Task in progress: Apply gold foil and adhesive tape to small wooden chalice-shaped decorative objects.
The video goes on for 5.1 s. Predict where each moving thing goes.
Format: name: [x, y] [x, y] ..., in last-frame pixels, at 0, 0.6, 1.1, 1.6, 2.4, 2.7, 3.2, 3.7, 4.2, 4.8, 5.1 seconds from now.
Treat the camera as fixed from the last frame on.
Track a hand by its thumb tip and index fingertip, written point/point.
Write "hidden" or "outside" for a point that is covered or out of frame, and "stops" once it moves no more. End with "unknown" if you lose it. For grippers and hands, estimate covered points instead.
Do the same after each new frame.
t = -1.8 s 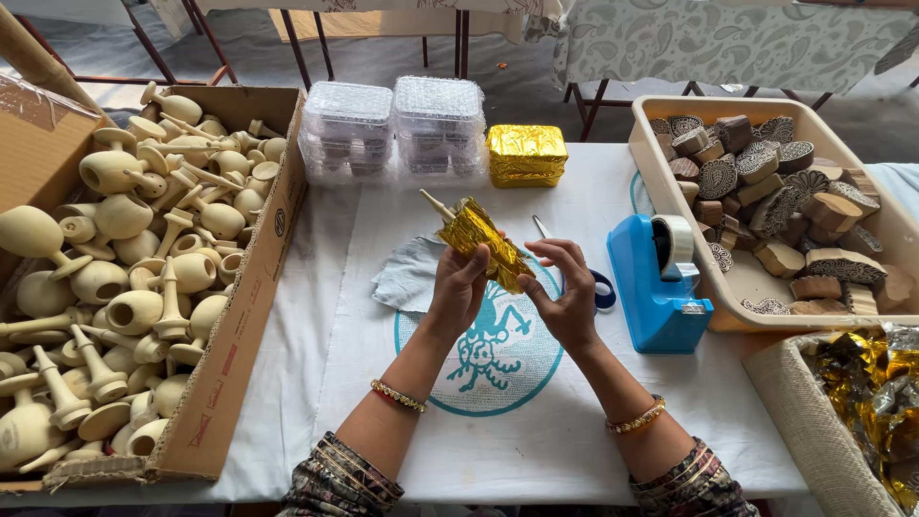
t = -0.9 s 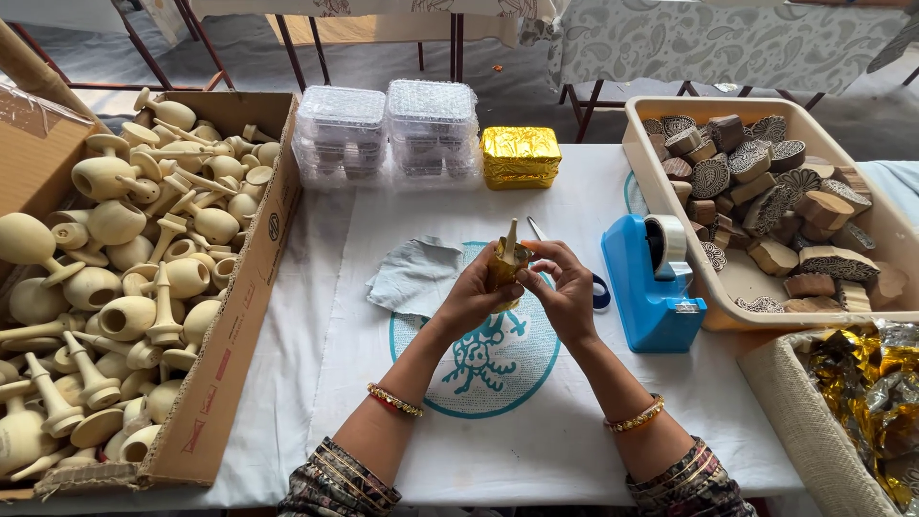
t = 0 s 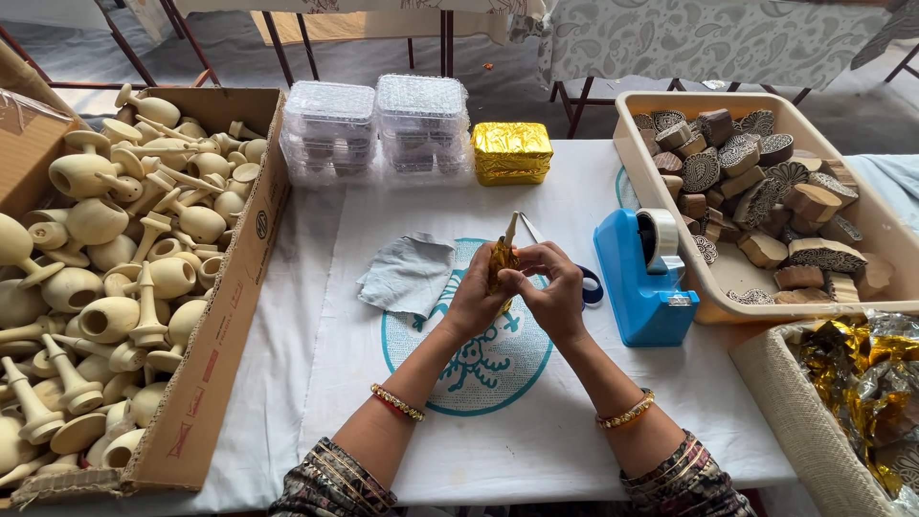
gold foil-wrapped wooden chalice: [501, 263] [502, 266] [502, 273] [513, 278] [515, 288] [516, 295] [521, 298] [526, 315] [479, 264] stops
pointed wooden lid: [511, 230] [514, 235] [515, 243] [527, 256] [518, 257] [521, 260] [524, 258] [545, 253] [525, 260] [502, 279] [500, 279]
left hand: [525, 281]/[511, 250] [525, 282]/[513, 255] [522, 283]/[518, 260] [532, 295]/[527, 268] [535, 302]/[533, 269] [529, 307]/[533, 254] [531, 311]/[539, 258] [535, 328]/[538, 257] [482, 283]/[473, 220] [482, 254]/[486, 253] [490, 271]/[491, 251]
right hand: [501, 271]/[512, 259] [514, 263]/[515, 260] [516, 263]/[520, 239] [524, 260]/[525, 263] [528, 259]/[525, 263] [519, 268]/[516, 266] [544, 251]/[529, 261] [564, 243]/[539, 264] [500, 282]/[504, 257] [481, 295]/[488, 255] [480, 300]/[490, 253]

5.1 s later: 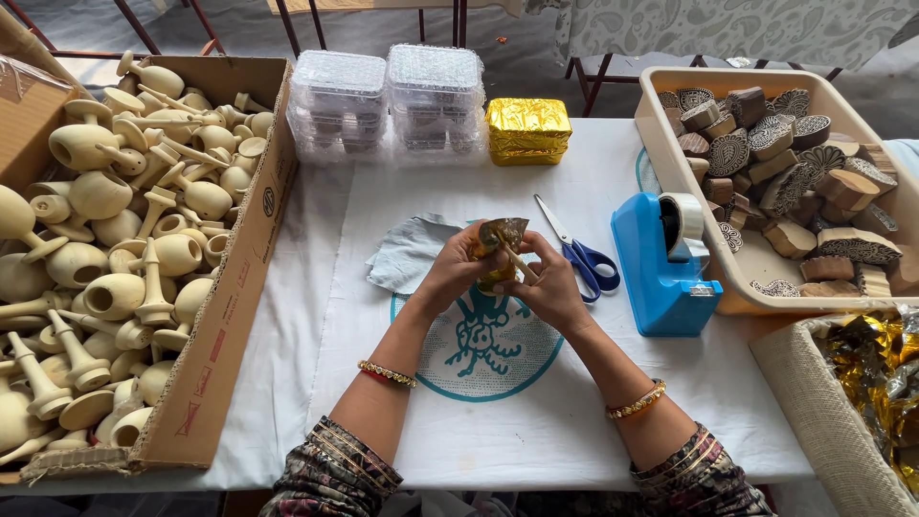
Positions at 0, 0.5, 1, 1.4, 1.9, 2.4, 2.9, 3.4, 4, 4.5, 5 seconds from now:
gold foil-wrapped wooden chalice: [497, 253] [500, 245] [502, 248] [505, 243] [502, 238] [504, 230] [504, 229] [503, 229] [509, 239] [508, 242] [500, 254]
pointed wooden lid: [523, 267] [548, 253] [536, 287] stops
left hand: [507, 258]/[508, 237] [513, 285]/[503, 235] [489, 276]/[496, 222] [496, 285]/[494, 216] [501, 276]/[501, 225] [508, 264]/[509, 227] [511, 269]/[515, 233] [514, 268]/[511, 233] [512, 283]/[512, 242] stops
right hand: [495, 287]/[506, 239] [524, 278]/[535, 237] [539, 254]/[548, 237] [502, 279]/[513, 247] [488, 286]/[516, 239] [497, 268]/[531, 230] [502, 267]/[528, 237] [502, 272]/[534, 215] [500, 276]/[509, 254] [506, 269]/[536, 206] [488, 279]/[511, 258]

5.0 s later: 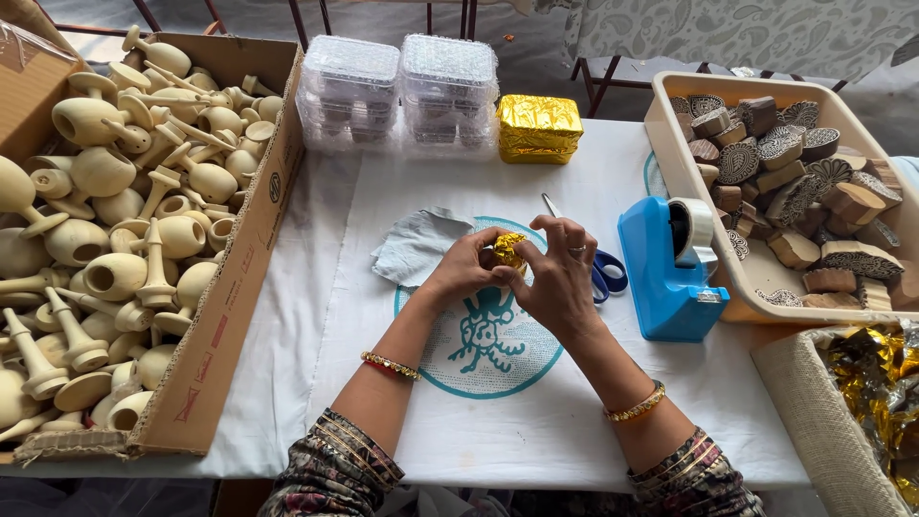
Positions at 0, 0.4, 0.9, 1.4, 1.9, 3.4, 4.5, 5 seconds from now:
gold foil-wrapped wooden chalice: [507, 250] [511, 254] [508, 253] [510, 252] [509, 252] [508, 258] [510, 269] [513, 265]
pointed wooden lid: [556, 282] [556, 282] [556, 282] [556, 282] [570, 294] [500, 238] [529, 239] [538, 238]
left hand: [516, 282]/[516, 244] [518, 281]/[518, 244] [516, 284]/[515, 241] [518, 284]/[517, 242] [517, 285]/[517, 242] [517, 286]/[520, 247] [490, 273]/[511, 246] [494, 260]/[501, 259]
right hand: [494, 275]/[518, 254] [485, 286]/[503, 252] [487, 284]/[516, 236] [556, 239]/[564, 233] [564, 285]/[577, 283] [514, 253]/[510, 232] [530, 269]/[516, 254] [526, 273]/[515, 260]

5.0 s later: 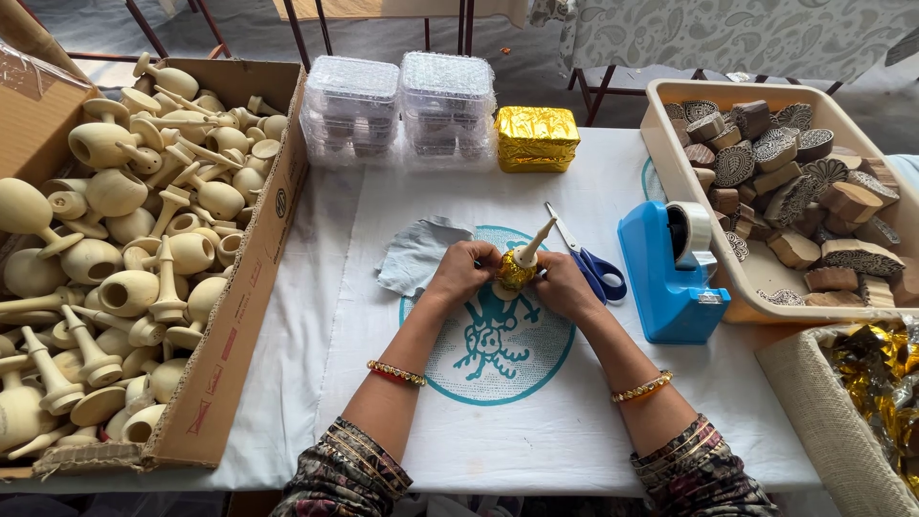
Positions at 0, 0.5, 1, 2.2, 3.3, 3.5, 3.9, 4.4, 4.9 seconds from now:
gold foil-wrapped wooden chalice: [514, 271] [514, 269] [515, 268] [505, 264] [508, 257] [504, 253] stops
pointed wooden lid: [534, 244] [529, 243] [533, 240] [507, 233] [512, 227] [505, 223] stops
left hand: [494, 268]/[502, 266] [494, 269]/[496, 265] [490, 278]/[494, 265] [511, 288]/[508, 245] [509, 276]/[505, 238] [511, 274]/[502, 237] [511, 276]/[500, 240] [501, 277]/[506, 236] [477, 256]/[483, 251]

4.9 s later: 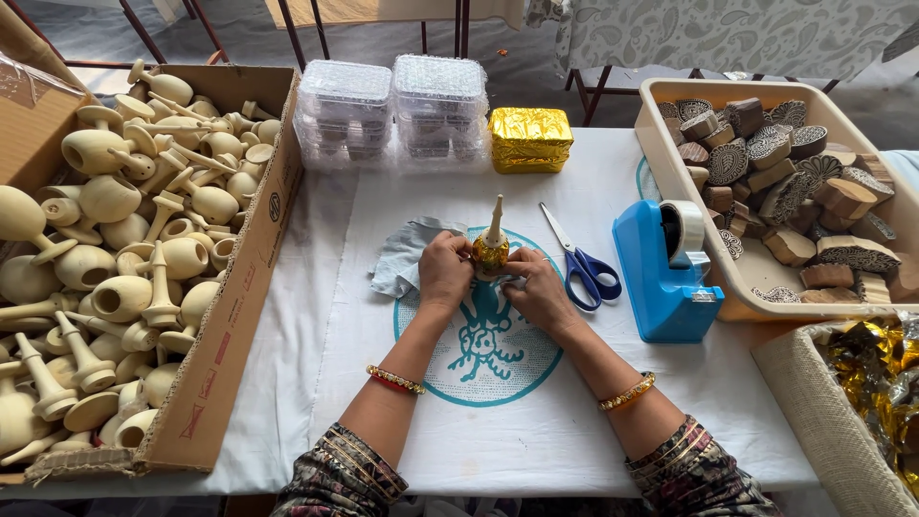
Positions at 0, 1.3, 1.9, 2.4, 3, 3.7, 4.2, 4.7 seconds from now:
pointed wooden lid: [495, 224] [494, 217] [494, 218] [498, 221] [502, 228] [506, 228] [509, 238] [502, 239]
left hand: [469, 259]/[475, 253] [493, 271]/[477, 249] [475, 257]/[477, 254] [477, 259]/[477, 257] stops
right hand: [503, 286]/[494, 274] [486, 310]/[488, 277] [514, 278]/[511, 272] [486, 271]/[493, 228] [514, 262]/[508, 230] [497, 271]/[498, 257] [515, 267]/[502, 255] [511, 276]/[503, 275]

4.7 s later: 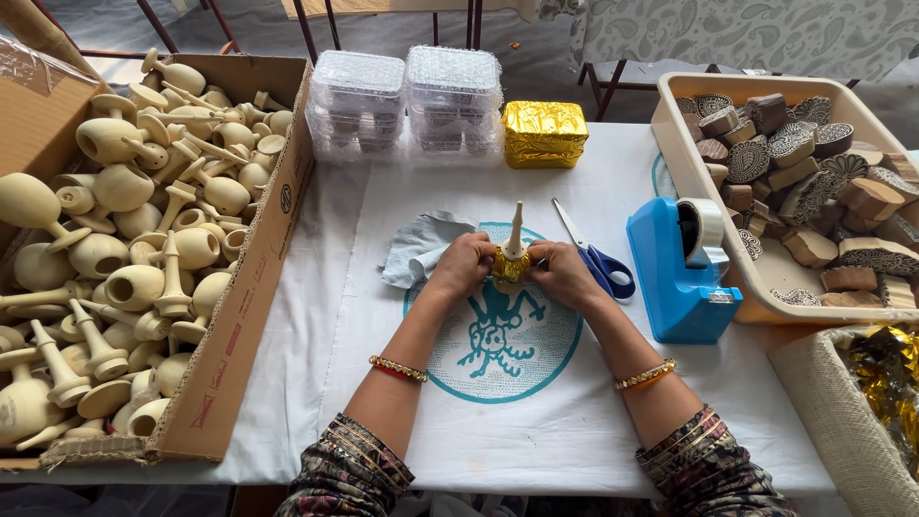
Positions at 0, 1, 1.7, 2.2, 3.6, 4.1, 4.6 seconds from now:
left hand: [492, 259]/[503, 258] [490, 258]/[490, 254] [515, 267]/[528, 258] [519, 261]/[528, 258] [486, 270]/[492, 262] [485, 264]/[490, 259] [488, 276]/[500, 264]

